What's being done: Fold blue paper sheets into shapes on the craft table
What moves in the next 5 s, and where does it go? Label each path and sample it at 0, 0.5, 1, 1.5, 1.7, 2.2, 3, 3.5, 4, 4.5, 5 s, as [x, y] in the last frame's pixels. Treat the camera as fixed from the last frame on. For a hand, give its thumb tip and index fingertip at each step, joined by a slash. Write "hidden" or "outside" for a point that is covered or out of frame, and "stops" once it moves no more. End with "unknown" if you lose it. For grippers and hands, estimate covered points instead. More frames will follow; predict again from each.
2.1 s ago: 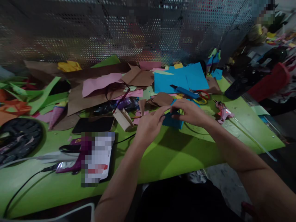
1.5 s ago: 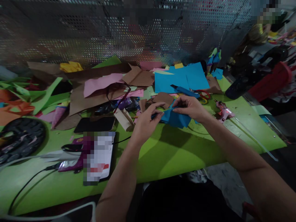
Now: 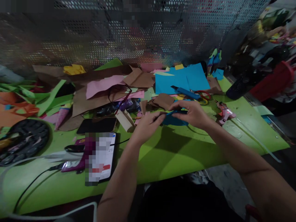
folded blue origami paper: [175, 119] [161, 100] [177, 104] [176, 109] [177, 110] [176, 110] [173, 110] stops
left hand: [165, 116]/[168, 118] [157, 106]/[161, 107] [164, 111]/[169, 112] [163, 112]/[166, 113] [162, 112]/[165, 114] [161, 112]/[164, 113] [161, 110]/[165, 111] [161, 111]/[165, 107] [162, 111]/[166, 106] [161, 111]/[166, 106] [163, 111]/[165, 108]
right hand: [172, 114]/[169, 111] [170, 110]/[173, 111] [171, 108]/[173, 107] [167, 114]/[168, 109] [167, 114]/[167, 107] [166, 115]/[165, 106] [165, 116]/[165, 111] [166, 114]/[166, 105] [166, 114]/[166, 105] [165, 114]/[165, 104] [165, 115]/[165, 107]

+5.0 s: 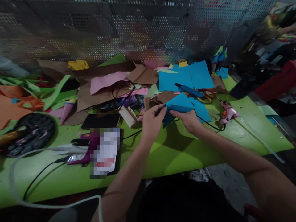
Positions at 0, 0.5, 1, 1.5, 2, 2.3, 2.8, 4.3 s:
folded blue origami paper: [177, 105] [176, 107] [176, 106] [164, 103] [175, 117] [178, 112] [179, 109] [177, 109]
left hand: [167, 108]/[168, 105] [166, 108]/[168, 107] [165, 108]/[168, 107] [153, 102]/[155, 101] [168, 112]/[169, 106] [168, 113]/[168, 110] [165, 111]/[166, 105] [159, 107]/[155, 106]
right hand: [169, 112]/[169, 104] [167, 112]/[166, 103] [168, 112]/[166, 104] [177, 104]/[179, 103] [170, 111]/[171, 111] [176, 104]/[177, 104] [181, 99]/[183, 100] [182, 99]/[183, 98]

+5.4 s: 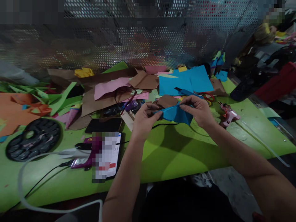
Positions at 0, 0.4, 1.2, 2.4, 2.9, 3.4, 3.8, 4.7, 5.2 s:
folded blue origami paper: [177, 114] [177, 110] [178, 111] [176, 116] [177, 115] [177, 116] [178, 116] [178, 118] [161, 96]
left hand: [164, 112]/[157, 109] [155, 105]/[153, 111] [161, 109]/[157, 113] [162, 112]/[162, 116] [162, 113]/[161, 115] [164, 112]/[164, 114] [168, 114]/[168, 120] [169, 116]/[166, 124] [163, 107]/[162, 107]
right hand: [180, 106]/[181, 105] [183, 102]/[184, 102] [182, 103]/[183, 103] [178, 108]/[178, 108] [179, 107]/[179, 106] [176, 111]/[178, 110] [176, 110]/[178, 110] [176, 111]/[175, 107] [170, 114]/[171, 109]

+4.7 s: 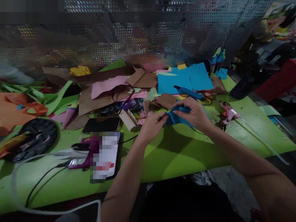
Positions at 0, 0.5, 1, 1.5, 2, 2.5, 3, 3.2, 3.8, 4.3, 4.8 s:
folded blue origami paper: [177, 117] [160, 95] [167, 94] [173, 101] [172, 102] [172, 103] [172, 102] [177, 100] [168, 99] [171, 100] [179, 101]
left hand: [168, 115]/[165, 123] [162, 106]/[161, 106] [168, 109]/[169, 108] [169, 109]/[169, 106] [169, 110]/[169, 107] [166, 110]/[167, 108] [164, 109]/[166, 107] [167, 111]/[169, 109] [164, 106]/[164, 112] [166, 107]/[164, 117] [173, 111]/[170, 118]
right hand: [175, 110]/[174, 105] [169, 113]/[170, 108] [170, 111]/[174, 115] [170, 112]/[179, 115] [169, 112]/[175, 116] [167, 113]/[173, 115] [168, 111]/[174, 110] [170, 108]/[176, 111] [169, 112]/[170, 111] [170, 112]/[172, 112] [173, 111]/[177, 112]

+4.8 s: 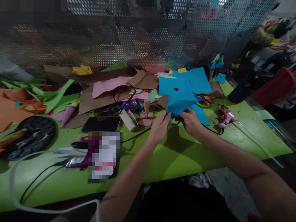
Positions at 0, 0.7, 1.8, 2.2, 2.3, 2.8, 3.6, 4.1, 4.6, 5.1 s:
folded blue origami paper: [179, 102] [180, 107] [175, 107] [170, 105] stops
left hand: [173, 112]/[171, 119] [171, 110]/[173, 112] [168, 111]/[167, 119] [165, 109]/[165, 114] [166, 109]/[166, 114] [167, 111]/[166, 117] [166, 112]/[166, 115] [162, 107]/[162, 113] [164, 109]/[165, 114] [168, 111]/[166, 116]
right hand: [173, 112]/[177, 114] [172, 113]/[172, 111] [170, 115]/[175, 115] [168, 115]/[172, 115] [169, 115]/[172, 115] [170, 114]/[172, 115] [168, 113]/[170, 114] [168, 114]/[171, 116] [171, 111]/[175, 115] [171, 110]/[176, 114]

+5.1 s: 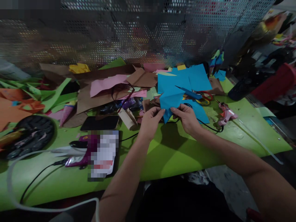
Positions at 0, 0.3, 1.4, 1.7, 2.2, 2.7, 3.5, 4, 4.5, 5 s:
folded blue origami paper: [170, 103] [172, 102] [170, 100] [165, 102] [169, 102] [172, 103] [175, 104] [165, 101] [173, 101] [175, 100]
left hand: [167, 109]/[165, 114] [169, 111]/[166, 113] [169, 112]/[168, 108] [161, 104]/[161, 105] [162, 107]/[163, 110] [166, 108]/[165, 116] [170, 111]/[171, 116] [162, 107]/[163, 113] [169, 113]/[168, 117] [168, 112]/[168, 116]
right hand: [170, 108]/[175, 112] [172, 107]/[176, 111] [170, 110]/[174, 113] [168, 113]/[170, 115] [168, 114]/[170, 113] [168, 113]/[171, 113] [168, 115]/[172, 113] [171, 109]/[171, 113] [172, 108]/[176, 111] [175, 105]/[179, 108]

